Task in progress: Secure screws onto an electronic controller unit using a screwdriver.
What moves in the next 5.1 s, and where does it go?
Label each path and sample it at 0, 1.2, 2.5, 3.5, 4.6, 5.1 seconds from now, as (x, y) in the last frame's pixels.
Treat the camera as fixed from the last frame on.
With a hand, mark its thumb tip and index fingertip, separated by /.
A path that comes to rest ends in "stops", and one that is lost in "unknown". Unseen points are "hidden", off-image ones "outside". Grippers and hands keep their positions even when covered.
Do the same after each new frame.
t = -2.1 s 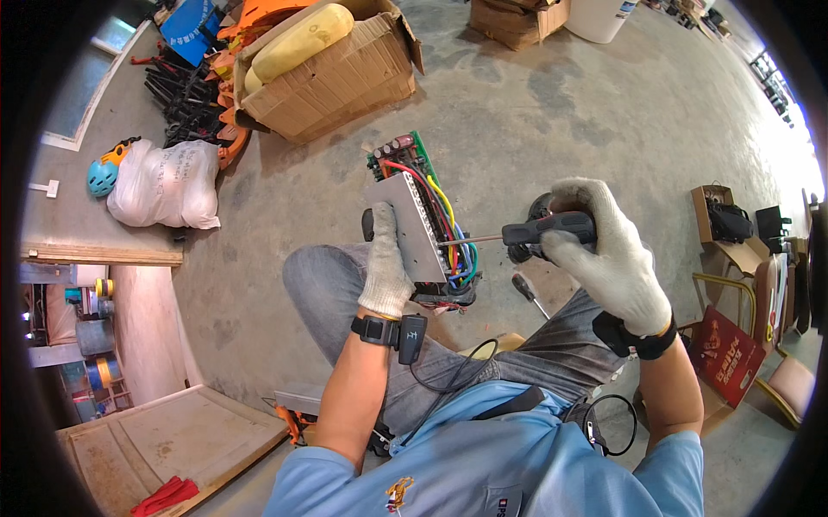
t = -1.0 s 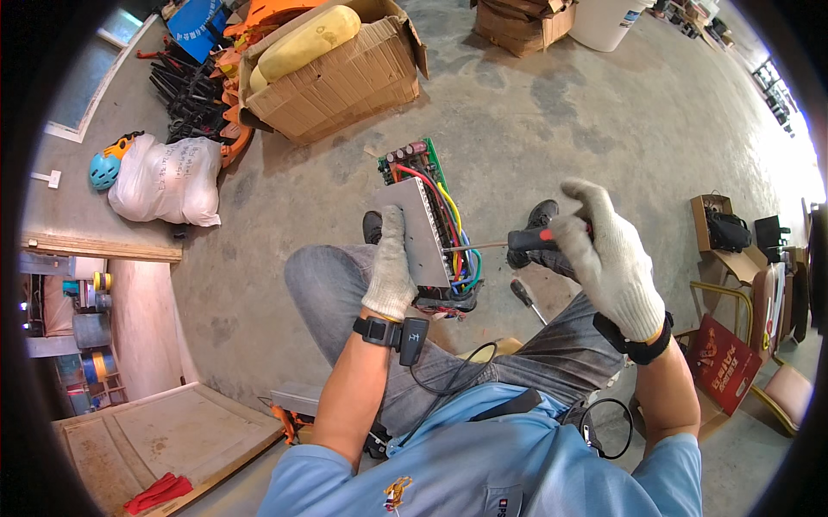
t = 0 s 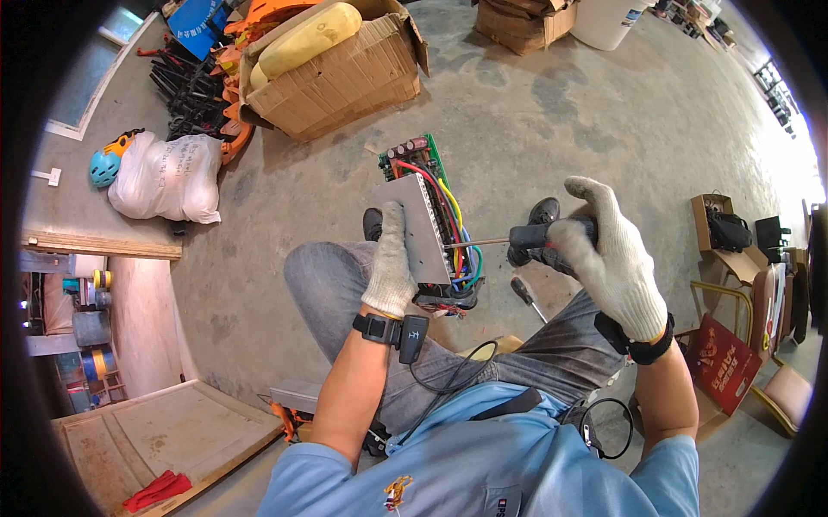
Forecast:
large black and red screwdriver: (534, 237) (534, 241) (535, 233) (541, 242) (516, 247) (524, 245)
left hand: (389, 203)/(428, 196) (391, 202)/(433, 197) (385, 202)/(429, 198) (397, 201)/(436, 191) (372, 213)/(420, 204) (385, 205)/(427, 199)
right hand: (568, 232)/(572, 194) (565, 235)/(567, 203) (562, 239)/(572, 191) (559, 251)/(573, 199) (528, 261)/(529, 223) (549, 252)/(560, 210)

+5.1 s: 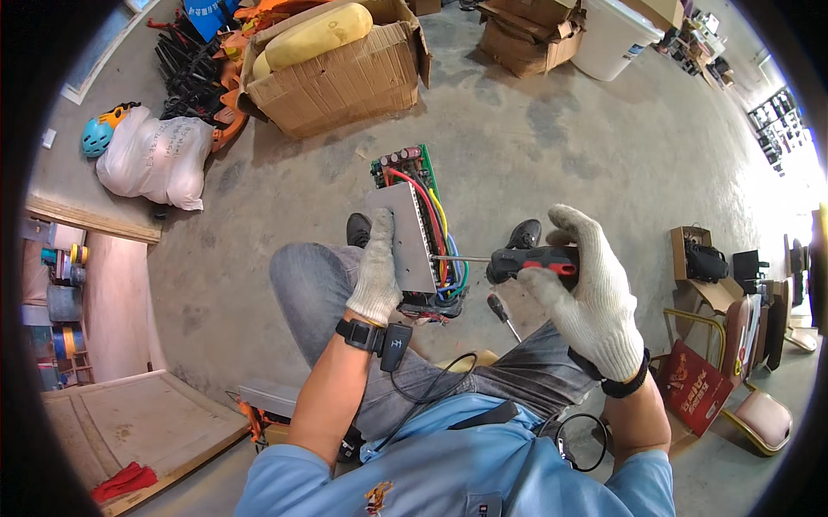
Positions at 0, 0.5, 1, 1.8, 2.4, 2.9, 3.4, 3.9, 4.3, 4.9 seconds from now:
large black and red screwdriver: (516, 261) (517, 265) (517, 265) (565, 257) (526, 233) (521, 263) (524, 254) (584, 211) (533, 280) (528, 274)
right hand: (540, 269)/(553, 230) (543, 272)/(555, 231) (548, 285)/(548, 250) (606, 279)/(607, 241) (534, 228)/(539, 220) (522, 254)/(528, 250) (536, 243)/(541, 243) (616, 212)/(607, 194) (560, 302)/(569, 265) (554, 296)/(565, 260)

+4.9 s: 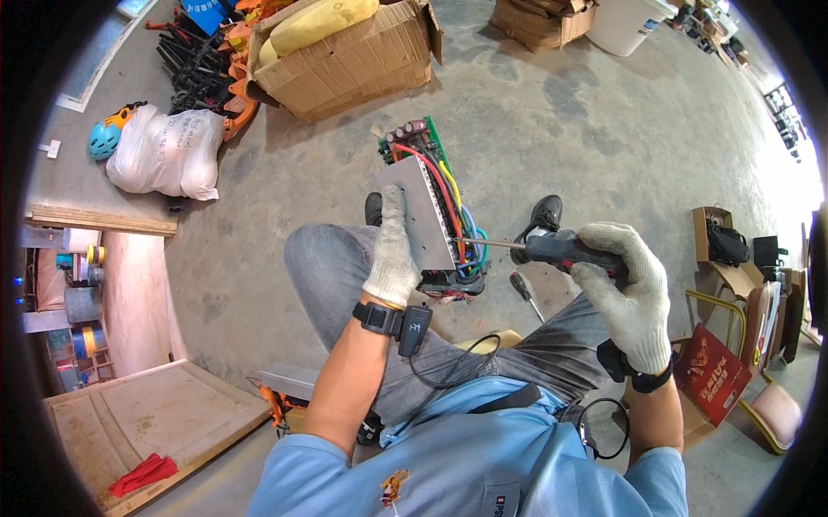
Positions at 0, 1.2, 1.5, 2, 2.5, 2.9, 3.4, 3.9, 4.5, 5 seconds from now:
right hand: (578, 274)/(589, 236) (560, 269)/(567, 248) (560, 280)/(562, 252) (570, 257)/(572, 227) (574, 259)/(575, 228) (572, 265)/(574, 230) (574, 242)/(582, 209) (573, 247)/(574, 214) (572, 254)/(573, 221) (577, 243)/(579, 218)

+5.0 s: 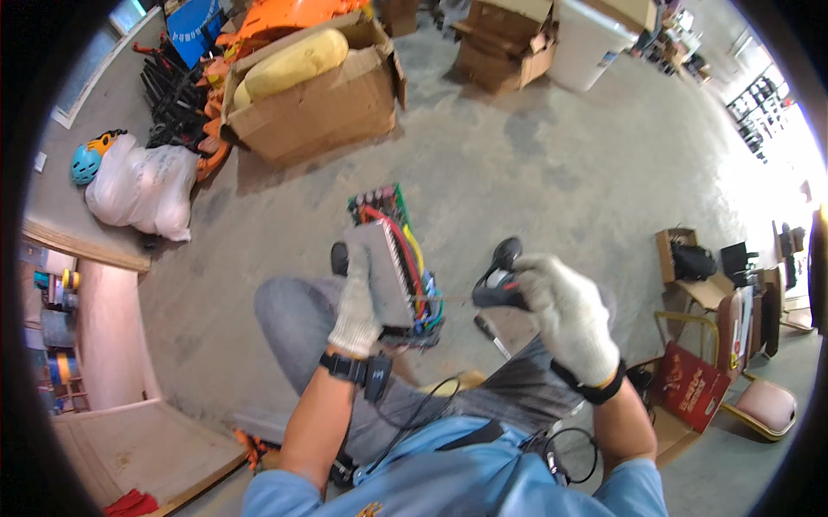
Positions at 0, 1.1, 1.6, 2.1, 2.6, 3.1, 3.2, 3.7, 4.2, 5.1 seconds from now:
large black and red screwdriver: (495, 297) (474, 297) (479, 292) (496, 291) (494, 295) (480, 307) (479, 307) (482, 308) (518, 251) (505, 281)
left hand: (353, 246)/(399, 239) (344, 247)/(384, 241) (349, 246)/(386, 239) (359, 243)/(400, 238) (354, 244)/(399, 241) (354, 243)/(397, 239) (351, 243)/(396, 240) (354, 244)/(397, 242) (353, 245)/(391, 240) (351, 260)/(388, 256)
right hand: (525, 291)/(526, 267) (500, 291)/(504, 267) (501, 290)/(509, 261) (525, 284)/(529, 256) (525, 302)/(531, 265) (513, 329)/(515, 289) (510, 329)/(513, 289) (514, 331)/(521, 289) (545, 249)/(551, 225) (503, 269)/(514, 266)

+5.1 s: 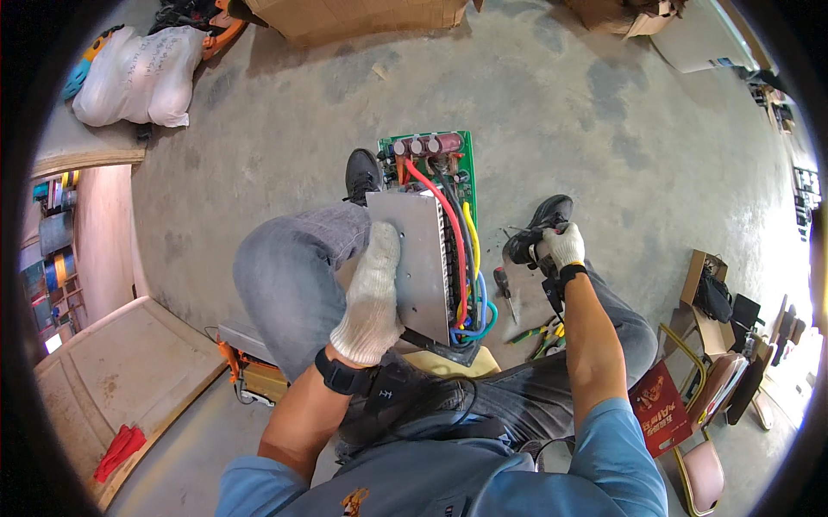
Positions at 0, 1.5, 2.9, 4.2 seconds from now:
electronic controller unit with colored wires: (428, 251) (435, 240) (434, 239) (425, 225)
large black and red screwdriver: (543, 243) (573, 360) (562, 356) (539, 348)
left hand: (380, 221)/(432, 215) (376, 200)/(452, 198) (381, 208)/(449, 193) (360, 199)/(420, 183)
right hand: (546, 230)/(558, 229) (600, 391)/(619, 357) (588, 386)/(602, 354) (585, 345)/(584, 309)

